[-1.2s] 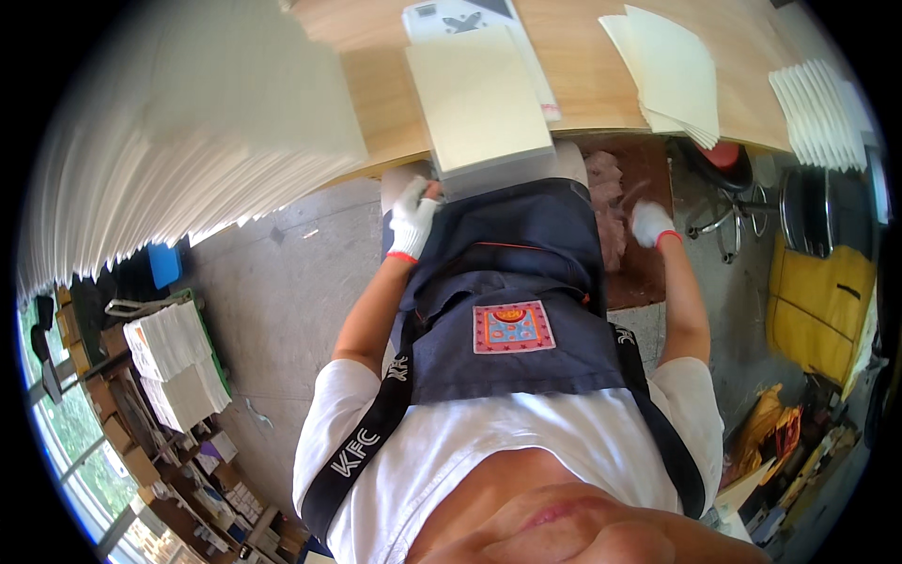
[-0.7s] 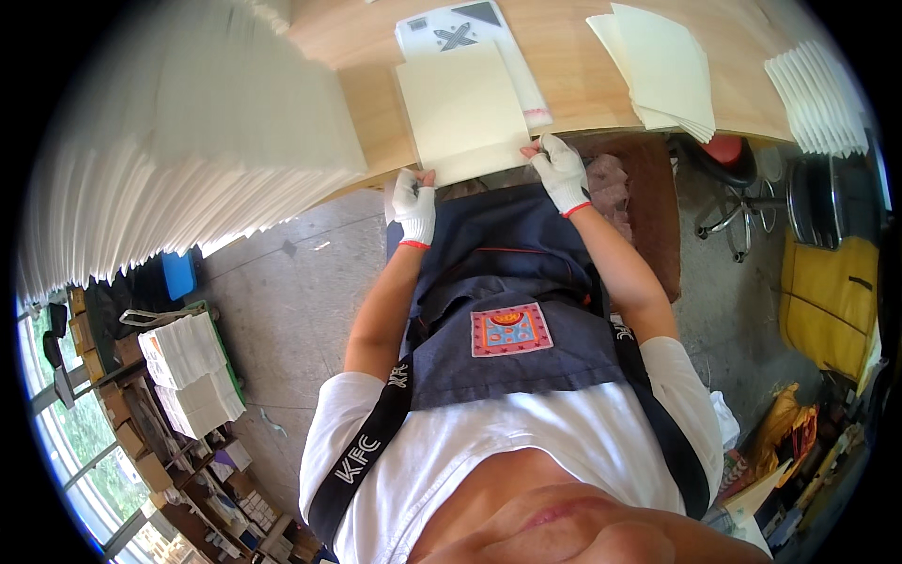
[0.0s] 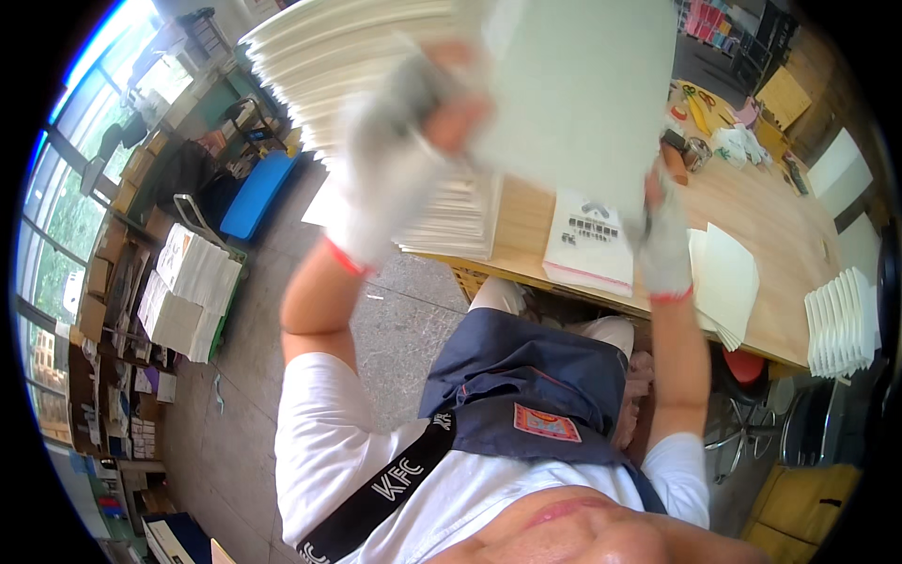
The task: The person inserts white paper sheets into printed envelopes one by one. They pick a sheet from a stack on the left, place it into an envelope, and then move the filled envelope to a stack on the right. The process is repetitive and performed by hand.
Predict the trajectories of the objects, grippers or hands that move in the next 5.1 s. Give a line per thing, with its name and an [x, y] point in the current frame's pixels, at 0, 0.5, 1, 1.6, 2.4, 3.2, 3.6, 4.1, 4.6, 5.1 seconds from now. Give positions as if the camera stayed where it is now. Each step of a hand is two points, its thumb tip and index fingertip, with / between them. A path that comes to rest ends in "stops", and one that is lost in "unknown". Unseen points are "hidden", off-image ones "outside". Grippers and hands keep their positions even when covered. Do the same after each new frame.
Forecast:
cream paper in clear sleeve: [571, 92] outside hidden hidden hidden hidden hidden hidden hidden hidden
cream paper sheet: [730, 279] [730, 279] [730, 279] [709, 297] [605, 321] [605, 314] [584, 254] [585, 250] [583, 259] [568, 257]
printed clear plastic sleeve: [591, 243] [591, 243] [591, 243] [591, 243] [594, 223] [582, 225] [583, 257] [584, 255] [582, 264] [568, 257]
left hand: [445, 106]/[447, 63] [235, 88]/[227, 69] [474, 295]/[479, 289] [549, 253]/[559, 247] [541, 246]/[551, 243] [594, 301]/[594, 288] [567, 326]/[568, 325] [534, 305]/[538, 311] [521, 309]/[524, 303] [522, 289]/[514, 292]
right hand: [631, 181]/[632, 160] [492, 18]/[483, 25] [689, 305]/[681, 305] [689, 336]/[677, 332] [633, 370]/[632, 360] [623, 371]/[619, 362] [595, 315]/[589, 307] [548, 315]/[552, 306] [658, 397]/[661, 394] [603, 310]/[607, 312]

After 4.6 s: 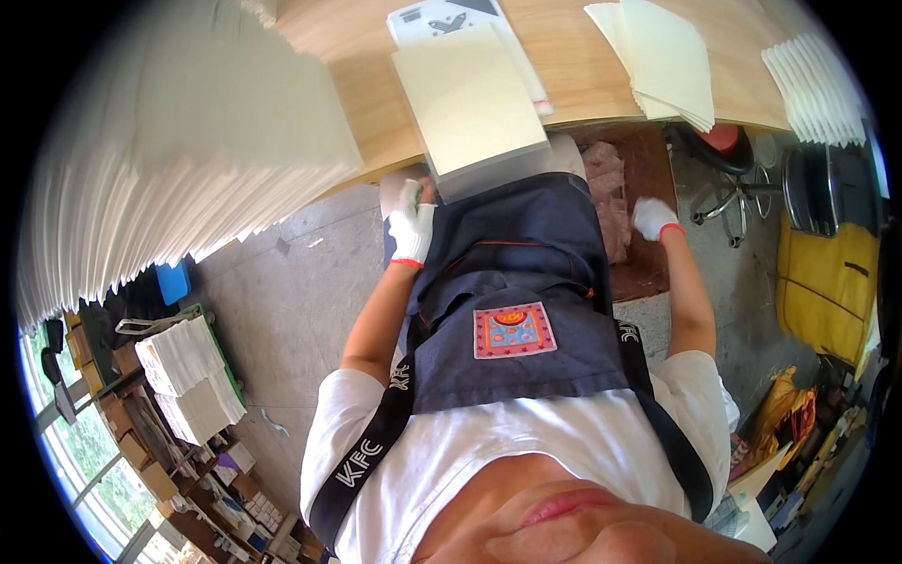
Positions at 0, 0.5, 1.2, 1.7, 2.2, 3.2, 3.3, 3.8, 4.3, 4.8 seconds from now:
cream paper sheet: [469, 99] [451, 105] hidden hidden hidden hidden hidden hidden hidden hidden
printed clear plastic sleeve: [471, 106] [451, 105] hidden hidden hidden hidden hidden hidden hidden hidden
cream paper sheet: [667, 56] [667, 56] [667, 56] [667, 56] [667, 56] [643, 91] [577, 137] [536, 145] [537, 145] [478, 113]
printed clear plastic sleeve: [445, 17] [445, 17] [445, 17] [445, 17] [445, 17] [445, 17] [476, 42] [477, 41] [459, 46] [472, 101]
left hand: [433, 190]/[433, 182] [423, 167]/[417, 175] unknown
right hand: [640, 200]/[642, 194] [528, 138]/[534, 138] outside [189, 21]/[188, 53] [624, 84]/[614, 86] [681, 147]/[679, 127] [653, 170]/[638, 146] [588, 192]/[587, 176] [583, 201]/[577, 192] [523, 168]/[513, 161]

